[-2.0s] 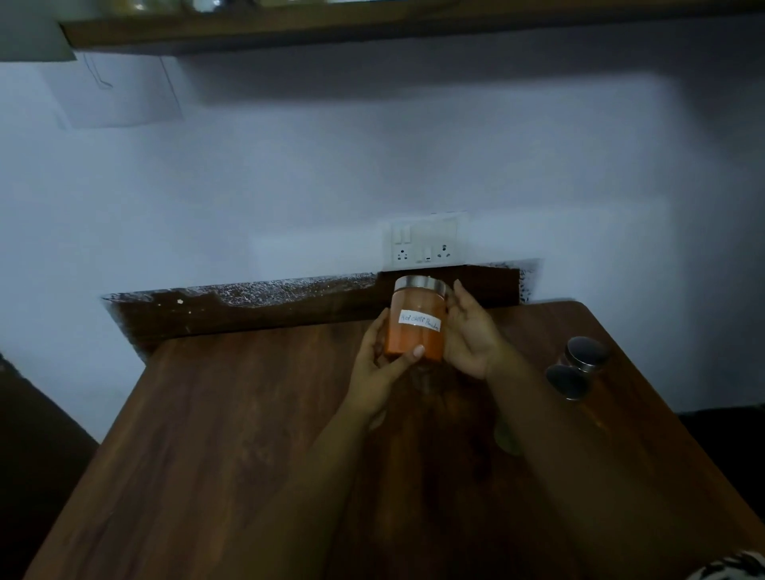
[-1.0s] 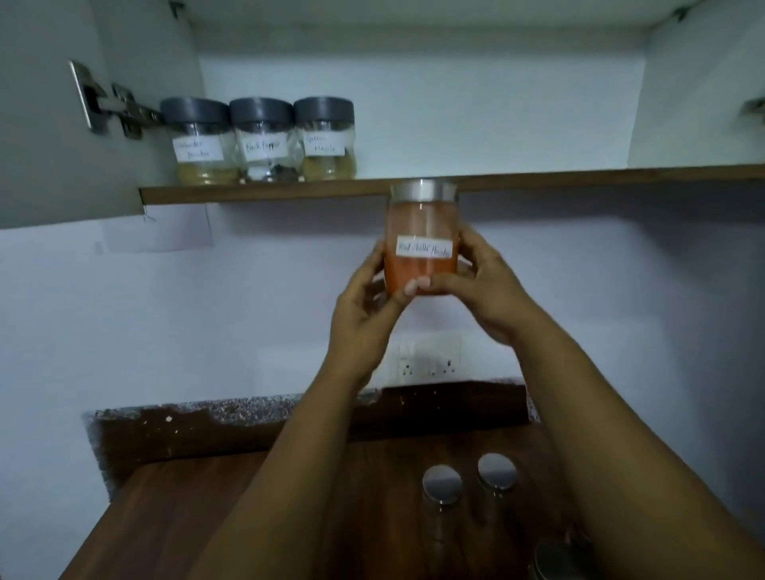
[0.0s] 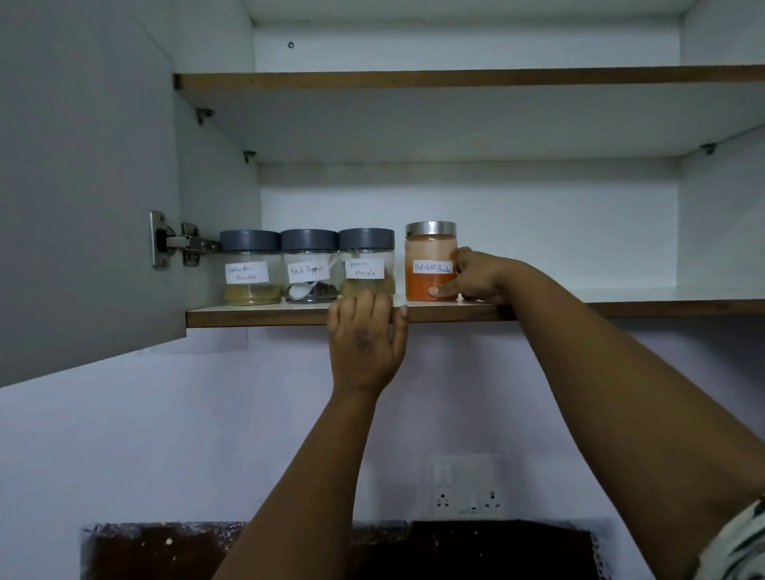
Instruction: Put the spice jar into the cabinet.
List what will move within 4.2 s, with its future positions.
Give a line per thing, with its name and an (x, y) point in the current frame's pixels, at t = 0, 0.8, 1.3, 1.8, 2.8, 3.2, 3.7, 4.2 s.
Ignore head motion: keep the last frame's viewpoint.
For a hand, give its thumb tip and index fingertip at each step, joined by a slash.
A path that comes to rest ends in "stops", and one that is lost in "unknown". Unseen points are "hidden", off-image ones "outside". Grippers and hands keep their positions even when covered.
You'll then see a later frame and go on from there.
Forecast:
left hand: (393, 303)/(380, 309) (394, 307)/(382, 313) (393, 308)/(381, 312) (395, 308)/(381, 310) outside/(443, 559) outside outside outside
right hand: (429, 295)/(436, 271) (421, 292)/(427, 281) (416, 289)/(425, 283) (416, 293)/(436, 279) outside outside outside outside

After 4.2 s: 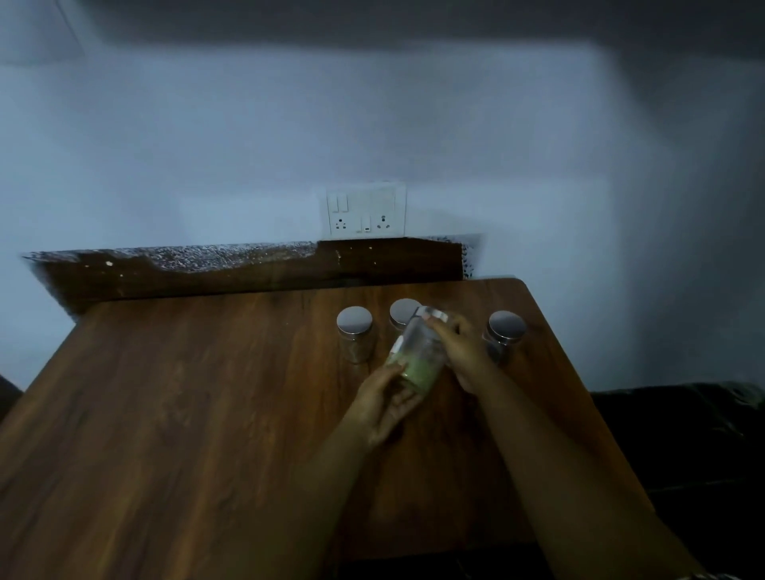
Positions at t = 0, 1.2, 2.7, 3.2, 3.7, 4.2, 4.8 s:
fennel jar: (418, 350) (422, 303) outside outside outside outside outside
left hand: (411, 367)/(408, 361) (424, 335)/(392, 289) outside outside outside stops
right hand: (425, 316)/(425, 319) (435, 316)/(421, 280) outside outside outside outside outside

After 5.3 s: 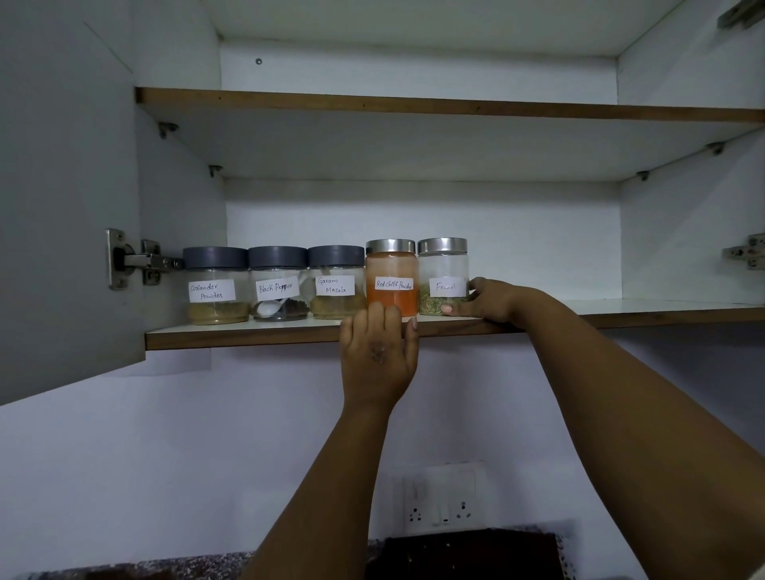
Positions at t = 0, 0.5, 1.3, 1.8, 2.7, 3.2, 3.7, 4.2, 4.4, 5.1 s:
cloves jar: hidden hidden outside outside outside outside outside outside outside (748, 496)
left hand: (405, 318)/(392, 326) (405, 317)/(391, 325) outside/(425, 562) outside outside outside outside outside outside/(578, 571) (658, 503)/(603, 436)
right hand: (439, 308)/(461, 288) (441, 310)/(476, 278) outside outside outside outside (547, 571)/outside (634, 547)/(604, 522) outside/(628, 532) (719, 527)/(670, 407)

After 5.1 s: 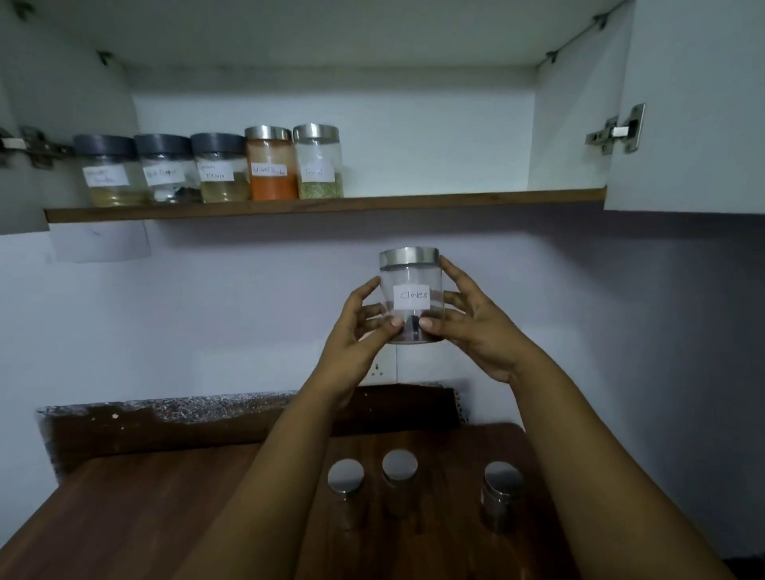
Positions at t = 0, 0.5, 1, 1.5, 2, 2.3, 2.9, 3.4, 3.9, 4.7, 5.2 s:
cloves jar: (412, 295) (376, 146) (376, 161) (371, 164) stops
cinnamon jar: (347, 493) (347, 493) (347, 493) (347, 493) (347, 493) (347, 493) (347, 493) (293, 436) (275, 388) (324, 410) (356, 434)
left hand: (398, 316)/(381, 277) (363, 163)/(343, 124) (344, 170)/(342, 156) (338, 198)/(334, 203) (338, 198)/(332, 203) (344, 210)/(336, 194) (337, 497)/(308, 463) (320, 523)/(300, 490) (303, 449)/(325, 453) (347, 441)/(353, 437) (368, 458)/(359, 427)
right hand: (421, 325)/(435, 256) (387, 180)/(398, 113) (381, 186)/(390, 134) (370, 185)/(387, 146) (364, 185)/(395, 142) (383, 212)/(393, 192) (395, 507)/(412, 485) (322, 490)/(338, 456) (337, 432)/(341, 402) (364, 394)/(359, 391) (382, 392)/(375, 386)

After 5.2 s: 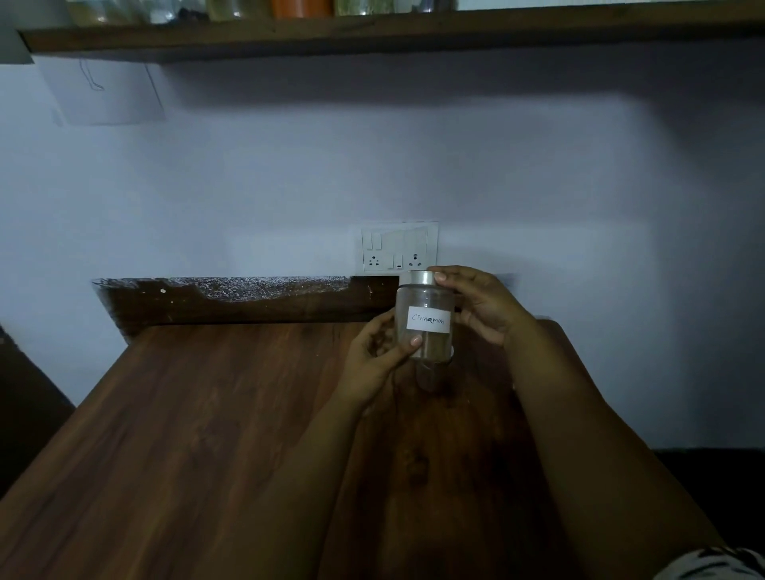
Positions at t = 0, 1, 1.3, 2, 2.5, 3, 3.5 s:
cinnamon jar: (424, 317) (476, 208) (512, 49) outside outside outside outside
left hand: (416, 344)/(406, 314) (481, 263)/(443, 197) (520, 111)/(471, 27) outside outside/(421, 12) (433, 0)/(422, 15) (436, 16)/(421, 25)
right hand: (434, 279)/(426, 273) (501, 145)/(482, 148) outside outside outside outside outside

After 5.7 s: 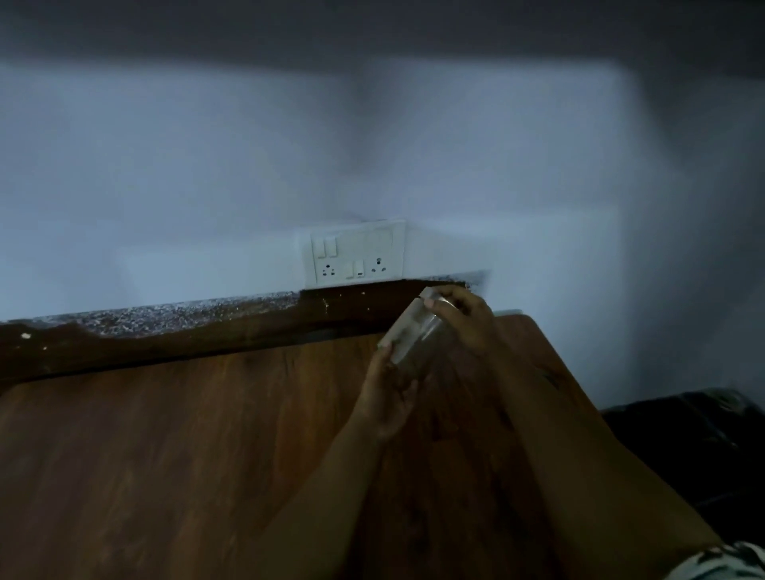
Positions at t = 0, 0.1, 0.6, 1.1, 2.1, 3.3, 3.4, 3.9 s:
cinnamon jar: (418, 332) (425, 329) (456, 332) (497, 315) (719, 52) outside outside outside
left hand: (399, 346)/(412, 346) (422, 353)/(404, 337) (478, 372)/(431, 329) (507, 349)/(469, 305) (664, 124)/(640, 28) outside outside outside
right hand: (423, 300)/(424, 293) (433, 293)/(432, 295) (458, 276)/(448, 302) (517, 270)/(482, 282) (726, 148)/(732, 14) outside outside outside

